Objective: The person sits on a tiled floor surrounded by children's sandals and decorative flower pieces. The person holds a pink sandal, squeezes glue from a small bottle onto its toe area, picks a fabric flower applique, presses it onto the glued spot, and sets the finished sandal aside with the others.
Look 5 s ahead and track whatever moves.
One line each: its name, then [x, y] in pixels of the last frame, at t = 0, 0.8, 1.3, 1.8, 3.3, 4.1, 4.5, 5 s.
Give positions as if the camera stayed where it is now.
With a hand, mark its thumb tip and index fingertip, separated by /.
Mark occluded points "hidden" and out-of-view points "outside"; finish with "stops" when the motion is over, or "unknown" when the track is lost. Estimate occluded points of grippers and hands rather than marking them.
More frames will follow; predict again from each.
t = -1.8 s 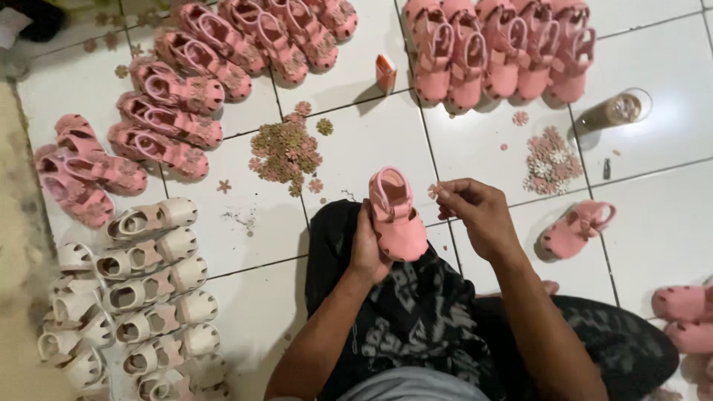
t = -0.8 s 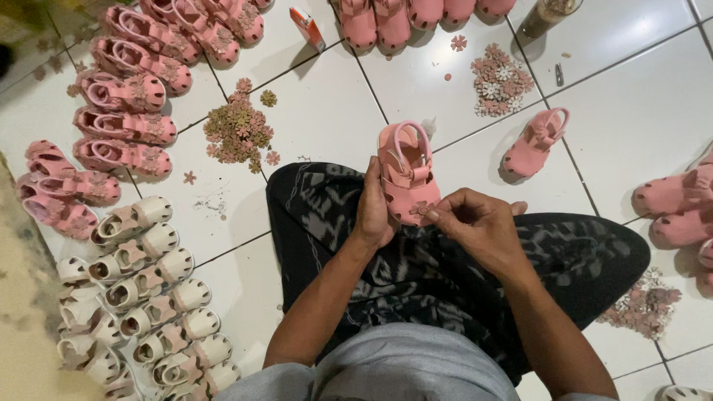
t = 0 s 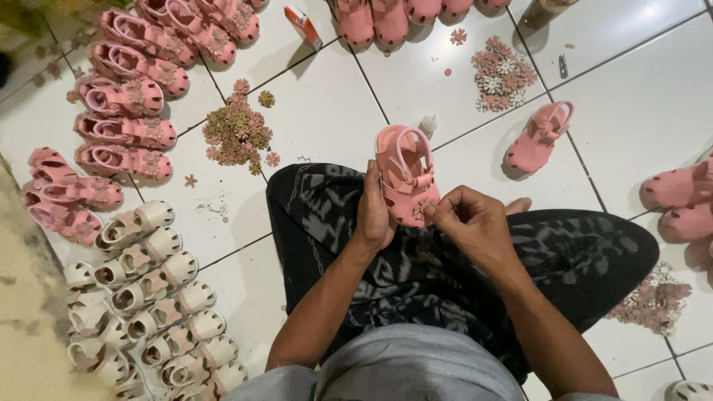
pink child's sandal: [408, 178] [432, 197] [441, 208] [435, 210] [353, 198] [381, 219] stops
small white glue bottle: [428, 127] [428, 127] [428, 127] [428, 127] [432, 135] [477, 235] [471, 233] [472, 229]
pink flower applique: [422, 209] [434, 232] [435, 242] [427, 239] [379, 215] hidden hidden hidden
left hand: [370, 164]/[412, 157] [402, 169]/[440, 171] [416, 175]/[450, 186] [415, 173]/[448, 183] [318, 184]/[333, 165] [358, 210]/[359, 192] [356, 214]/[360, 193] [361, 211]/[364, 192]
right hand: [431, 207]/[436, 214] [437, 240]/[429, 203] [437, 243]/[425, 226] [437, 247]/[435, 243] [419, 138]/[434, 133] [472, 238]/[481, 218] [464, 236]/[471, 217] [463, 234]/[471, 214]

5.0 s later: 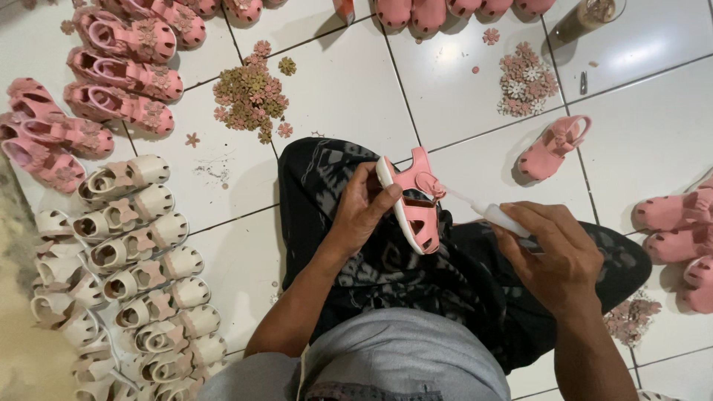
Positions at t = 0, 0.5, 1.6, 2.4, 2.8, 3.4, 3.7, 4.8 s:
pink child's sandal: [413, 202] [414, 202] [416, 204] [417, 202] [391, 192] [289, 192] [261, 191] [232, 193]
small white glue bottle: [507, 221] [507, 222] [508, 220] [505, 220] [496, 157] [433, 107] stops
pink flower applique: hidden hidden hidden hidden hidden [319, 200] [290, 193] [256, 189]
left hand: [396, 190]/[393, 173] [399, 188]/[395, 171] [400, 188]/[396, 176] [401, 183]/[398, 172] [370, 178]/[368, 163] [259, 194]/[265, 175] [230, 192]/[239, 177] [199, 196]/[216, 187]
right hand: [495, 225]/[510, 206] [496, 224]/[511, 206] [498, 223]/[512, 205] [497, 221]/[510, 202] [490, 162]/[497, 150] [434, 119]/[448, 113] [305, 93]/[306, 62] [235, 128]/[212, 78]

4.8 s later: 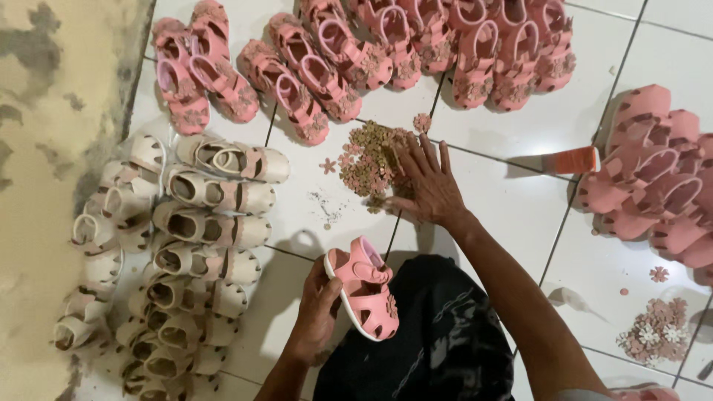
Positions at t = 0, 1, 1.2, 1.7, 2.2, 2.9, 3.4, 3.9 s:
pink child's sandal: [363, 288] [380, 278] [389, 290] [470, 359] outside outside outside outside
pink flower applique: [391, 305] [407, 295] [417, 310] [498, 392] hidden hidden hidden hidden
pink flower applique: hidden [432, 167] [442, 194] [537, 368] outside outside outside outside
left hand: [337, 280]/[343, 258] [351, 268]/[358, 243] [360, 279]/[368, 257] [449, 349]/[447, 310] outside/[525, 378] outside/[530, 386] outside outside
right hand: [388, 201]/[402, 145] [438, 166]/[441, 164] [451, 202]/[450, 192] [552, 380]/[546, 367] outside outside outside outside

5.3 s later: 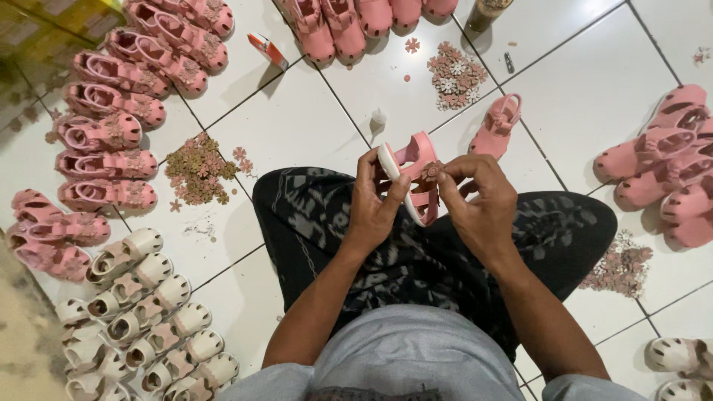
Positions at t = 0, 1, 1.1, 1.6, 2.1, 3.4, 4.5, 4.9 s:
pink child's sandal: [412, 179] [386, 176] [376, 183] [339, 179] [344, 160] [379, 160] [374, 161] [374, 162]
small white glue bottle: [378, 120] [378, 120] [378, 120] [378, 120] [389, 118] [486, 221] [463, 217] [461, 217]
pink flower applique: hidden [396, 192] [387, 202] [347, 198] [356, 182] [384, 192] stops
pink flower applique: [432, 172] [363, 173] hidden hidden hidden [347, 147] [344, 151] [343, 153]
left hand: [406, 179]/[390, 150] [350, 156]/[396, 153] [341, 159]/[385, 154] [308, 165]/[346, 159] [309, 148]/[346, 138] [345, 151]/[373, 136] [340, 153]/[368, 137] [340, 155]/[366, 139]
right hand: [441, 173]/[448, 170] [425, 203]/[411, 183] [419, 205]/[403, 189] [442, 177]/[448, 172] [377, 113]/[385, 105] [475, 223]/[487, 204] [453, 218]/[460, 202] [452, 219]/[460, 203]

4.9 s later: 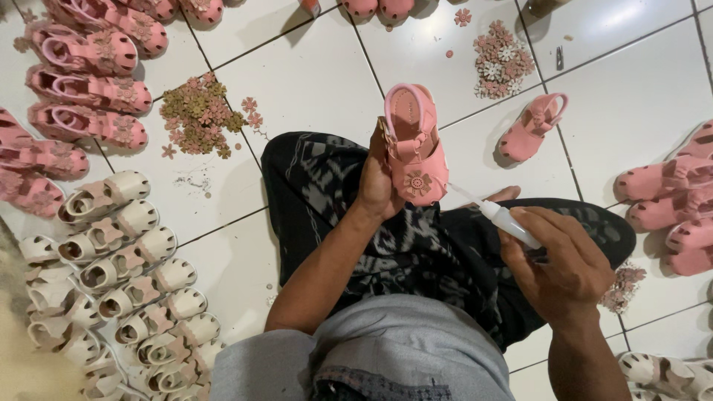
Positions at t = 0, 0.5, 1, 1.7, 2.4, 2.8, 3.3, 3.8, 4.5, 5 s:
pink child's sandal: [414, 145] [412, 145] [410, 146] [411, 147] [365, 137] [384, 137] [391, 141] [397, 133] [394, 141] [416, 147]
small white glue bottle: [509, 224] [513, 224] [511, 225] [507, 219] [436, 110] [427, 104] stops
pink flower applique: [418, 183] [414, 184] [412, 184] [412, 185] [364, 173] [382, 174] [387, 175] [395, 165] [393, 172] [416, 180]
pink flower applique: [382, 128] [379, 127] [378, 128] [377, 129] [328, 127] [350, 122] [356, 124] [364, 115] [363, 124] [386, 130]
pink flower applique: hidden hidden hidden hidden hidden hidden hidden hidden [525, 70] [475, 153]
left hand: [379, 130]/[410, 117] [377, 130]/[408, 117] [376, 132]/[406, 118] [376, 132]/[406, 121] [357, 135]/[374, 112] [378, 135]/[397, 113] [387, 137]/[399, 118] [388, 124]/[402, 116] [382, 129]/[399, 124] [388, 125]/[421, 122]
right hand: [505, 226]/[522, 212] [507, 224]/[525, 210] [506, 224]/[523, 210] [503, 223]/[521, 207] [437, 108]/[448, 98] [451, 108]/[468, 87] [512, 70]/[538, 52] [521, 45]/[529, 46] [530, 63]/[527, 63] [490, 151]/[482, 150]

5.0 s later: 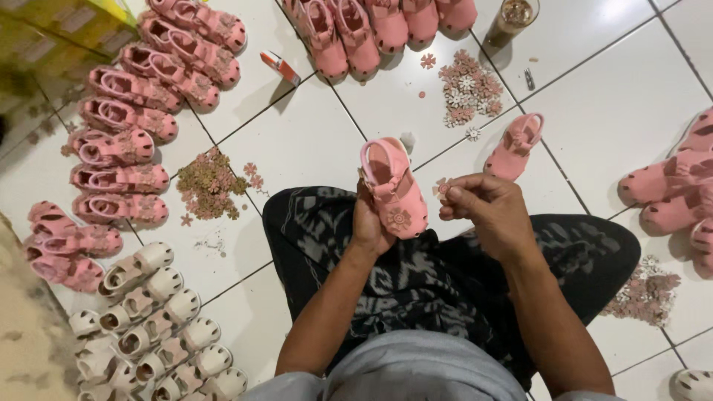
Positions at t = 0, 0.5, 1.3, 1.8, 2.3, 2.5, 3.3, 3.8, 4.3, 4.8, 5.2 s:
pink child's sandal: [393, 189] [400, 193] [404, 193] [420, 209] [429, 256] [435, 260] [463, 345] [441, 304] [452, 263] [416, 213] [376, 190]
pink flower applique: [399, 219] [407, 225] [414, 227] [416, 241] [397, 278] [398, 277] [430, 353] [411, 318] [433, 292] [406, 245] [388, 213]
pink flower applique: [363, 178] [370, 181] [377, 183] [402, 196] hidden hidden hidden hidden [449, 237] [413, 197] [364, 172]
pink flower applique: [442, 189] [428, 217] [432, 221] [436, 238] [426, 289] [429, 294] [439, 381] [423, 341] [449, 296] [418, 244] [398, 209]
left hand: [363, 174]/[394, 166] [368, 177]/[403, 171] [367, 179]/[404, 171] [394, 178]/[429, 182] [424, 213]/[439, 233] [432, 218]/[446, 238] [467, 303]/[480, 315] [440, 260]/[459, 283] [440, 222]/[473, 237] [392, 184]/[424, 187] [350, 169]/[378, 165]
right hand: [455, 187]/[450, 186] [441, 214]/[437, 217] [438, 217]/[442, 225] [453, 243]/[444, 215] [426, 290]/[430, 300] [432, 303]/[436, 309] [446, 386]/[437, 373] [434, 347]/[432, 344] [450, 297]/[438, 279] [431, 268]/[416, 244] [470, 182]/[476, 172]

